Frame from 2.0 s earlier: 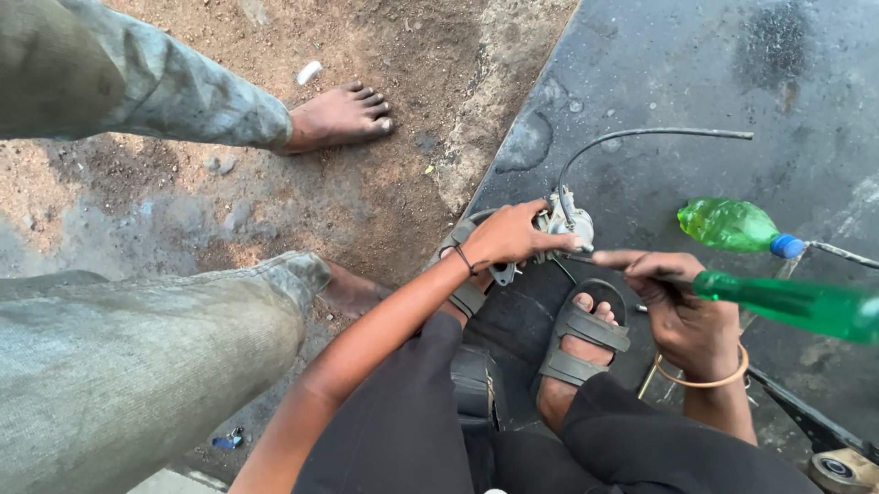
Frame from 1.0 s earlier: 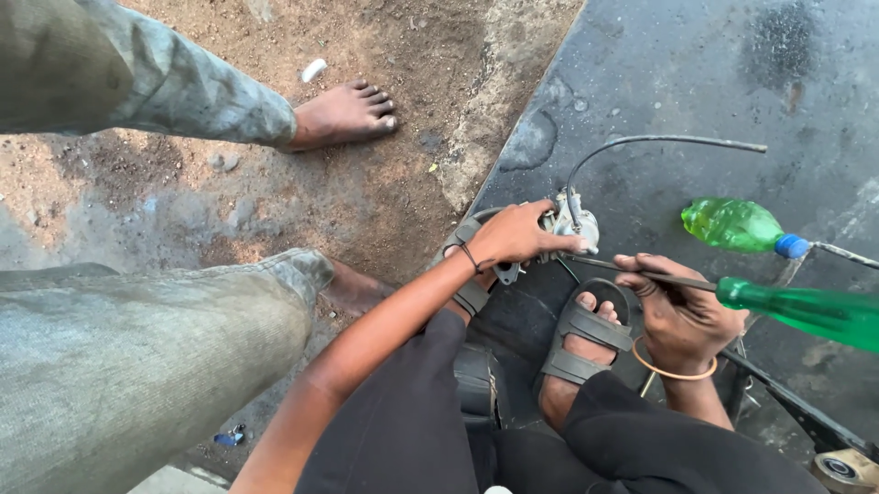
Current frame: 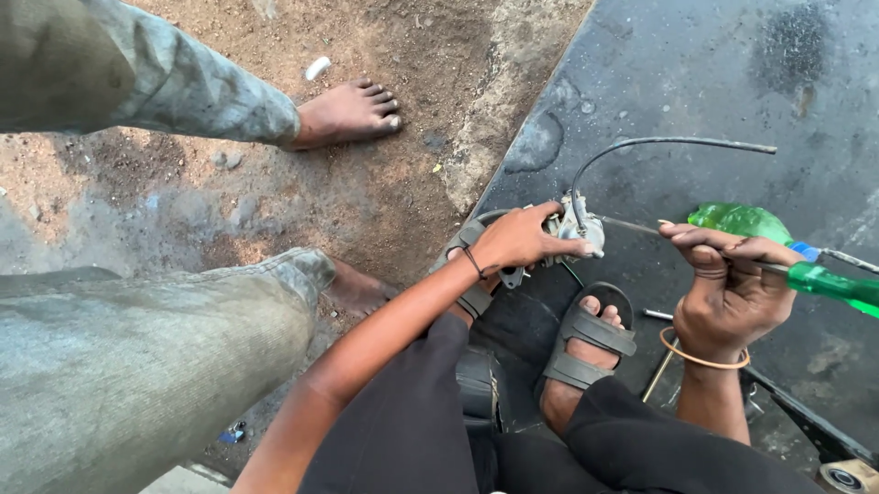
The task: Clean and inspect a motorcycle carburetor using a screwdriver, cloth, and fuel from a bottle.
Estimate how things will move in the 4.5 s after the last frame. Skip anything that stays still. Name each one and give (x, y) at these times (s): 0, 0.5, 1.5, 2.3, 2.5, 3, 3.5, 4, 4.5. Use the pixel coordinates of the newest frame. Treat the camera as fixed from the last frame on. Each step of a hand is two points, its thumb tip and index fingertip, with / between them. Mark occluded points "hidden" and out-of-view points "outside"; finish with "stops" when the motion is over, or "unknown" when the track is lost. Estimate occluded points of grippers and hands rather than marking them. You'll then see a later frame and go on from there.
long green-handled screwdriver: (755, 263) (755, 242) (697, 321) (752, 239) (755, 244) (745, 250) (773, 250) (742, 292) (725, 306)
left hand: (584, 252)/(559, 211) (586, 253)/(561, 209) (588, 253)/(561, 211) (590, 254)/(564, 211) (590, 255)/(562, 211) (590, 256)/(564, 214) (589, 253)/(563, 211) (575, 277)/(559, 205) (582, 274)/(558, 205)
right hand: (707, 238)/(738, 255) (689, 222)/(724, 210) (656, 270)/(659, 288) (682, 223)/(720, 186) (676, 218)/(712, 200) (650, 224)/(675, 208) (697, 228)/(713, 231) (660, 270)/(680, 269) (648, 311)/(696, 260)

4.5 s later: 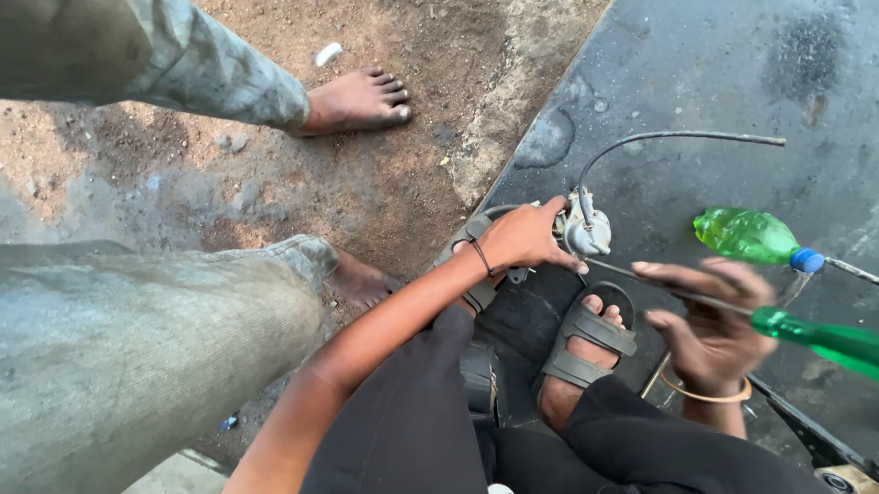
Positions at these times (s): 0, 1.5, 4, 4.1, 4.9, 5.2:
long green-handled screwdriver: (728, 306) (755, 355) (705, 377) (706, 382) (717, 372) (706, 383)
left hand: (582, 272)/(559, 203) (579, 265)/(567, 214) (564, 264)/(557, 223) stops
right hand: (652, 309)/(701, 260) (824, 408)/(846, 390) (783, 439)/(800, 418) (766, 455)/(795, 411) (804, 436)/(816, 419) (786, 442)/(811, 422)

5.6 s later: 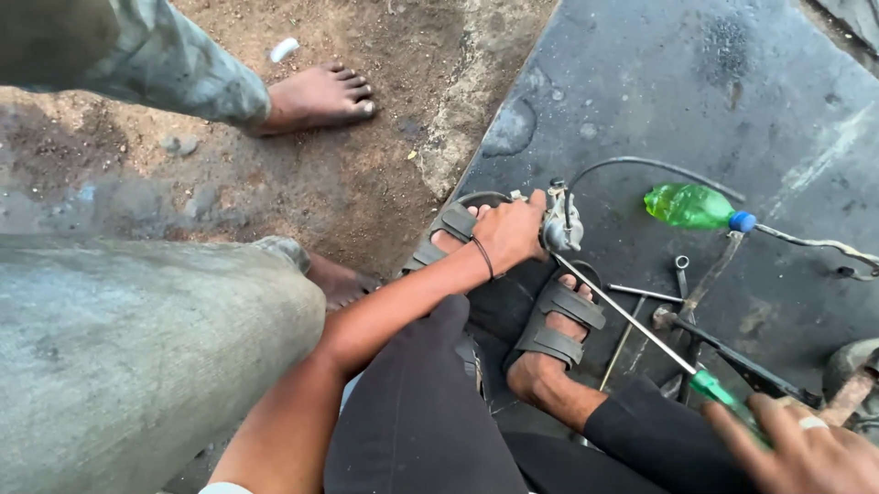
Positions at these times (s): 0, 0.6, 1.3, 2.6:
metal carburetor with hose: (556, 221) (553, 229) (543, 204) (516, 192)
long green-handled screwdriver: (669, 351) (657, 357) (548, 368) (591, 256)
left hand: (541, 255)/(529, 212) (551, 265)/(532, 214) (556, 244)/(530, 194) (524, 227)/(520, 171)
right hand: (719, 419)/(736, 397) (702, 431)/(689, 374) (558, 432)/(584, 412) (518, 270)/(531, 272)

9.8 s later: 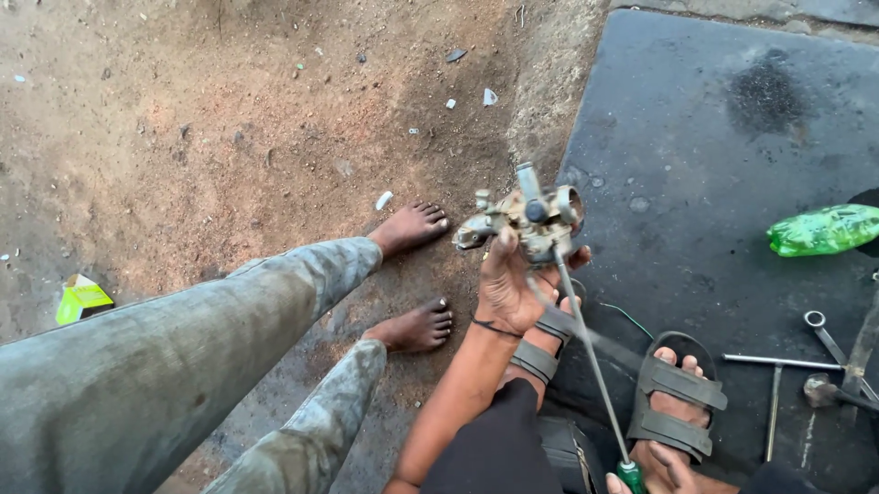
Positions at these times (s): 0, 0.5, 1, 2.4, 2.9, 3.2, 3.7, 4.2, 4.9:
metal carburetor with hose: (529, 220) (529, 223) (519, 226) (527, 222) (525, 230) (522, 228) (481, 213) (495, 99) hidden
long green-handled screwdriver: (599, 377) (583, 377) (592, 379) hidden hidden hidden (540, 374) outside outside
left hand: (510, 235)/(552, 209) (510, 226)/(558, 212) (484, 238)/(549, 213) (518, 224)/(550, 211) (527, 238)/(552, 211) (526, 240)/(551, 212) (472, 224)/(520, 210) (519, 129)/(554, 126) (770, 125)/(777, 157)
right hand: (615, 465)/(649, 443) (603, 469)/(610, 440) (604, 476)/(604, 444) unknown

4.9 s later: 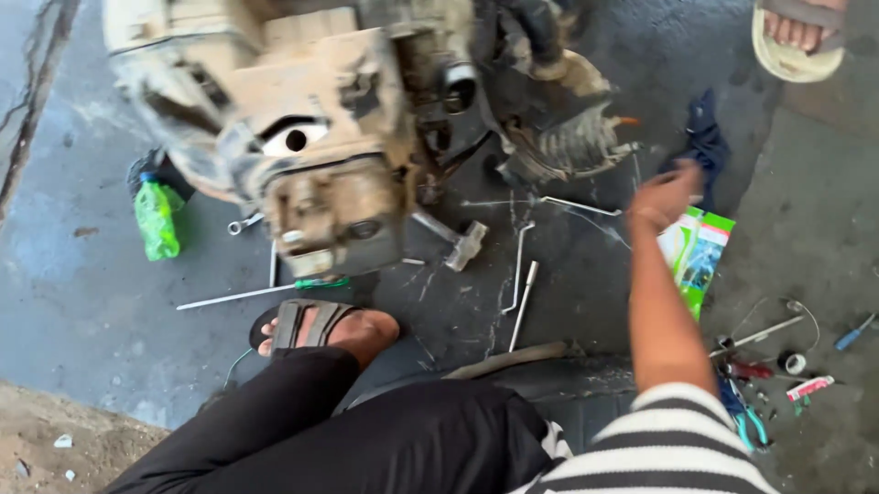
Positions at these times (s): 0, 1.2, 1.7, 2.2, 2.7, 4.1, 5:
dark blue cloth: (703, 144) (444, 372) (181, 472) outside (175, 489) outside outside
left hand: (158, 407)/(201, 375) outside/(110, 481) outside outside outside outside outside
right hand: (674, 174)/(682, 161) (460, 342)/(460, 354) (254, 466)/(220, 450) outside (196, 476)/(189, 444) outside outside

